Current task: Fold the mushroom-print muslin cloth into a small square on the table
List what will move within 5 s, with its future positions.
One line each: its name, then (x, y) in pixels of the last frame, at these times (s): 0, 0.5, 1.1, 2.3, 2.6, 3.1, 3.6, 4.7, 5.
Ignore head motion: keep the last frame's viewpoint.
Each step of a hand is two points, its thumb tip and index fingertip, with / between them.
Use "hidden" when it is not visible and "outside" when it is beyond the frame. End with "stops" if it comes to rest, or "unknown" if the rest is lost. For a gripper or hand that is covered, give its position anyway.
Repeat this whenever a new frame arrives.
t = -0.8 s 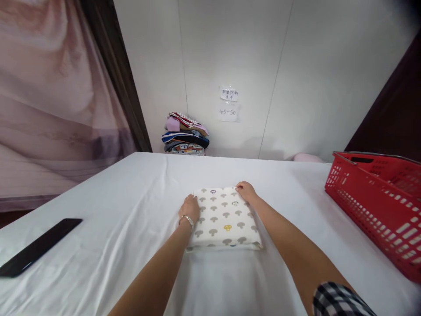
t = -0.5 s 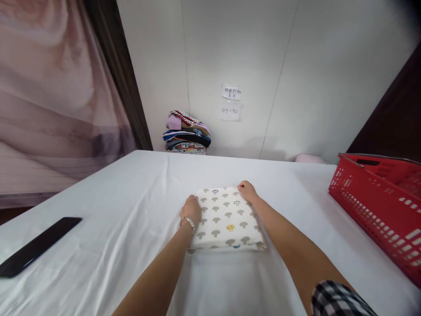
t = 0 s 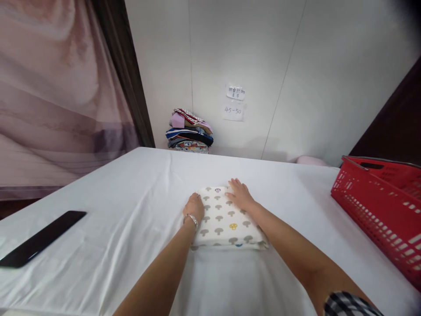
mushroom-print muslin cloth: (228, 218) (227, 212) (226, 217) (240, 215) stops
left hand: (199, 196)/(200, 198) (201, 196)/(201, 196) (190, 229)/(192, 226) (198, 222)/(206, 203) (211, 240)/(217, 223) (222, 239)/(225, 232) (220, 238)/(225, 232) (219, 244)/(222, 232) (219, 242)/(223, 233)
right hand: (228, 192)/(229, 182) (230, 207)/(230, 196) (244, 246)/(238, 228) (258, 233)/(263, 218) (265, 215)/(266, 203) (277, 238)/(270, 226) stops

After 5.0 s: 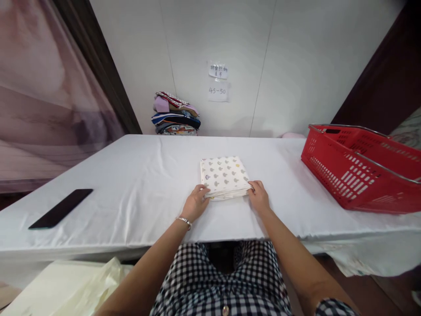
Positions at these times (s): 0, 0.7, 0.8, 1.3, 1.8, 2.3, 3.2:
left hand: (207, 197)/(210, 191) (201, 197)/(207, 194) (202, 197)/(207, 194) (208, 196)/(211, 195) (227, 197)/(229, 188) (233, 192)/(233, 187) (225, 194)/(225, 191)

